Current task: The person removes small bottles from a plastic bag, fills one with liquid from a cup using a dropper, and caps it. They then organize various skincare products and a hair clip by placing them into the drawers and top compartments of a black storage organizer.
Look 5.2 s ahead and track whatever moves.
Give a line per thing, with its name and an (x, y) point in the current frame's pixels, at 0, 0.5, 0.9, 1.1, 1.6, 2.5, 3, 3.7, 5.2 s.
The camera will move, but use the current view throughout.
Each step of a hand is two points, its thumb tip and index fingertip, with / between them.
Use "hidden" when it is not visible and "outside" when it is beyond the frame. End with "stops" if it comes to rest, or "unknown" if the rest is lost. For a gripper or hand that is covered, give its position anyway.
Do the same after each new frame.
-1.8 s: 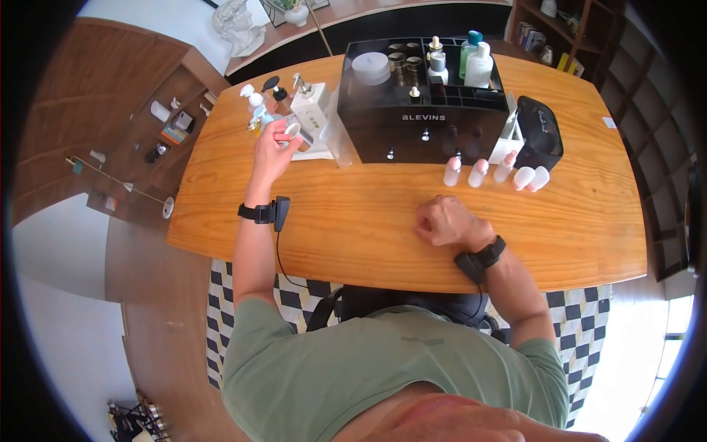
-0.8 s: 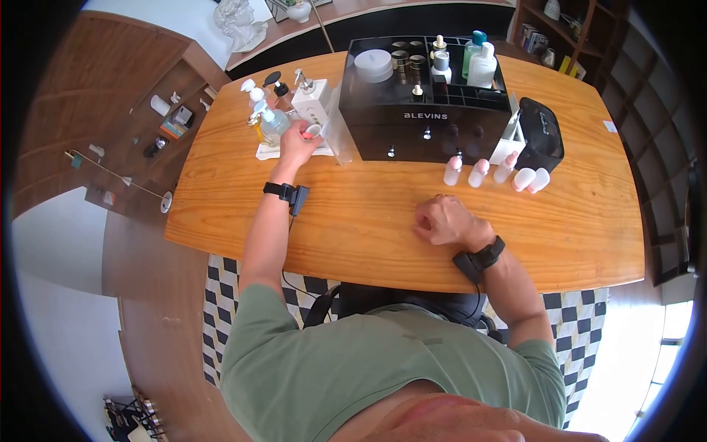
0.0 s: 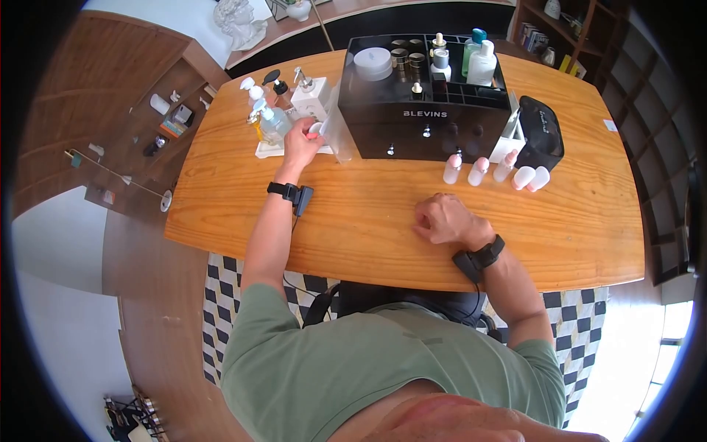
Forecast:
clear plastic zip bag: (338, 126) (338, 126) (338, 126) (338, 126) (338, 126) (336, 129) (333, 192) (382, 210) (384, 211)
left hand: (325, 136)/(312, 120) (319, 142)/(303, 126) (321, 180)/(306, 193) (362, 225)/(344, 229) (355, 226)/(340, 232) (327, 131)/(325, 129) (283, 205)/(286, 198) (337, 194)/(338, 189) (330, 134)/(316, 131)
right hand: (422, 226)/(430, 223) (423, 226)/(432, 222) (421, 226)/(432, 224) (447, 202)/(458, 208) (531, 163)/(525, 171) (510, 162)/(508, 175) (471, 182)/(475, 188) (422, 223)/(414, 204) (426, 211)/(430, 213)

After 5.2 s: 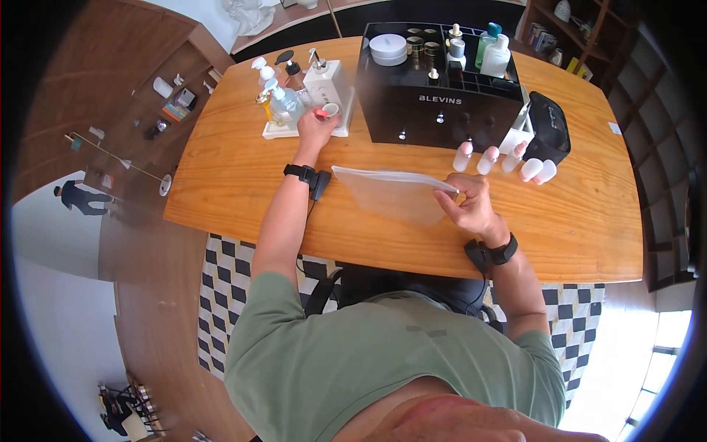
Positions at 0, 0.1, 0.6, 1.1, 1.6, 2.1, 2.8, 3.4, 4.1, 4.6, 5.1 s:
clear plastic zip bag: (395, 193) (395, 193) (394, 196) (394, 195) (392, 196) (393, 197) (393, 196) (395, 195) (418, 193) (420, 191) (427, 195)
left hand: (341, 116)/(326, 113) (341, 115)/(326, 111) (341, 114)/(326, 107) (341, 112)/(326, 105) (341, 115)/(327, 104) (340, 113)/(328, 105) (341, 113)/(326, 103) (335, 107)/(318, 102) (392, 185)/(397, 174) (394, 174)/(398, 172) (402, 189)/(412, 187)

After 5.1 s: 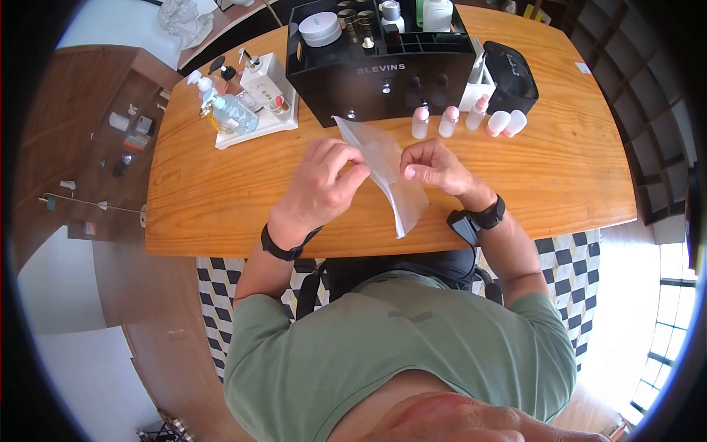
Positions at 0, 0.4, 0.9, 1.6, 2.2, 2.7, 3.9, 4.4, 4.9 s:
clear plastic zip bag: (384, 175) (397, 188) (386, 179) (386, 182) (362, 175) (360, 178) (376, 184) (382, 173) (387, 171)
left hand: (354, 174)/(363, 171) (367, 183)/(371, 185) (359, 223)/(367, 222) (339, 179)/(340, 172) (331, 157)/(326, 153) (318, 173)/(315, 166) (342, 188)/(337, 181) (360, 193)/(345, 178) (338, 174)/(338, 176)
right hand: (401, 173)/(405, 180) (401, 182)/(413, 189) (413, 146)/(419, 156) (406, 147)/(414, 159) (404, 173)/(401, 149) (404, 167)/(410, 162) (407, 177)/(412, 167) (432, 96)/(432, 98) (422, 114)/(416, 106)

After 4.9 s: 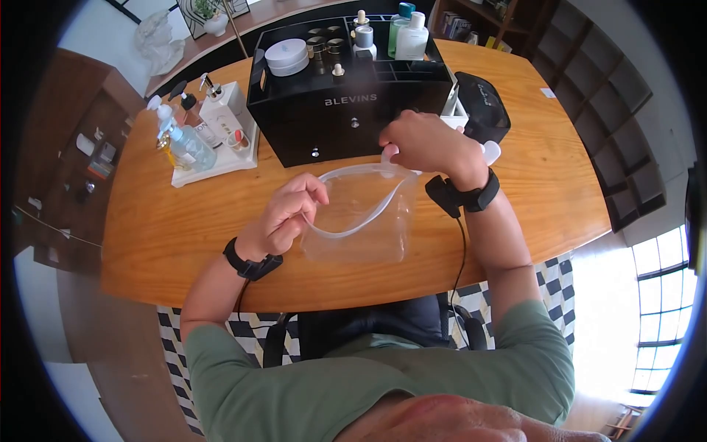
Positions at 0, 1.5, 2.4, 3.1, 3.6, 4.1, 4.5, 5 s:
clear plastic zip bag: (359, 215) (349, 216) (343, 221) (358, 214) (368, 197) (370, 196) (367, 202) (363, 202)
small frosted bottle with round pink cap: (389, 160) (356, 195) (328, 217) (329, 219) (333, 213) (339, 217) stops
small frosted bottle with pink cap: (421, 156) (421, 156) (421, 156) (421, 156) (421, 156) (417, 159) (424, 140) (385, 157)
left hand: (304, 220)/(304, 223) (313, 204)/(317, 180) (311, 196)/(331, 182) (306, 193)/(328, 186) (314, 200)/(328, 194) (317, 206)/(333, 191) (318, 206)/(332, 193) (319, 209)/(335, 198)
right hand: (395, 150)/(388, 142) (366, 192)/(370, 179) (335, 209)/(338, 202) (381, 186)/(388, 172) (403, 146)/(406, 140) (426, 143)/(428, 137) (433, 127)/(437, 128) (406, 151)/(402, 136)

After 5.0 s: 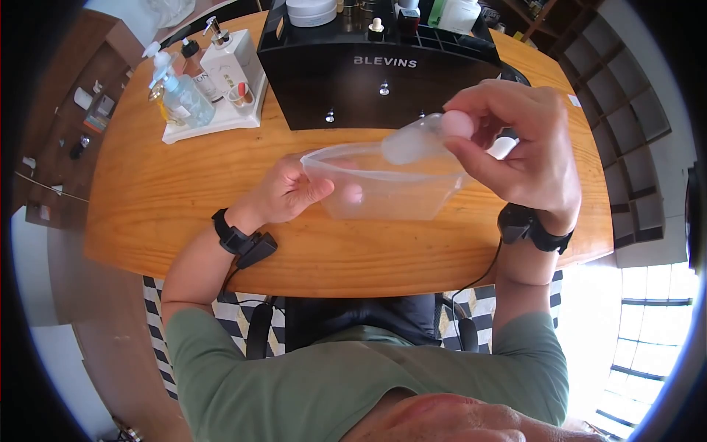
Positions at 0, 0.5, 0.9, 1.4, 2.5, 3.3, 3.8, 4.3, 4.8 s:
clear plastic zip bag: (384, 183) (376, 185) (365, 184) (366, 185) (373, 188) (385, 182) stops
small frosted bottle with round pink cap: (351, 198) (352, 198) (351, 199) (344, 198) (335, 192) stops
small frosted bottle with pink cap: (426, 137) (396, 173) (379, 200) (367, 199) (361, 199) stops
frosted spray bottle with pink top: (489, 133) (489, 133) (489, 133) (489, 133) hidden (485, 137) (486, 137) (499, 109) (446, 148)
left hand: (332, 186)/(351, 174) (334, 186)/(351, 175) (336, 193)/(352, 175) (339, 223)/(351, 193) (344, 219)/(358, 194) stops
right hand: (460, 136)/(460, 117) (419, 163)/(419, 155) (396, 190)/(398, 186) (381, 202)/(382, 189) (420, 165)/(422, 156) (500, 128)/(513, 121) (502, 132)/(507, 125) (533, 120)/(533, 88) (469, 147)/(464, 124)

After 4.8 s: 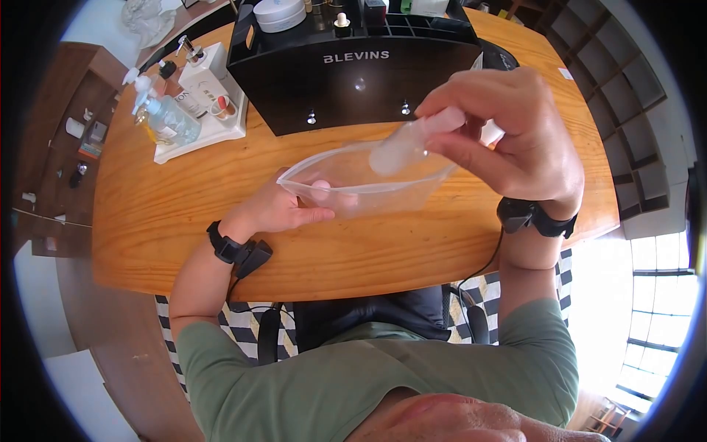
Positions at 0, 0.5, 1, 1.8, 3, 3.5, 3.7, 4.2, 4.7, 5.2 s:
clear plastic zip bag: (370, 181) (350, 182) (346, 183) (370, 180) stops
frosted spray bottle with pink top: (415, 140) (382, 182) (372, 197) (368, 196) (377, 189) (377, 188) (375, 189) stops
white squeeze tube with pink cap: (490, 131) (490, 131) (490, 131) (490, 131) (490, 131) (487, 134) (486, 131) (494, 112) (460, 99) (497, 58)
left hand: (332, 219)/(341, 193) (331, 218)/(336, 196) (326, 215)/(332, 193) (328, 216)/(336, 172) (327, 218)/(332, 190) (330, 218)/(334, 188) (330, 218)/(332, 186) stops
right hand: (444, 135)/(435, 111) (397, 177)/(397, 174) (379, 195)/(385, 192) (526, 86)/(531, 77) (509, 120)/(509, 106) (507, 121)/(507, 115) (506, 125)/(505, 116) (515, 115)/(510, 97) (494, 102)/(491, 81) (536, 81)/(533, 48)

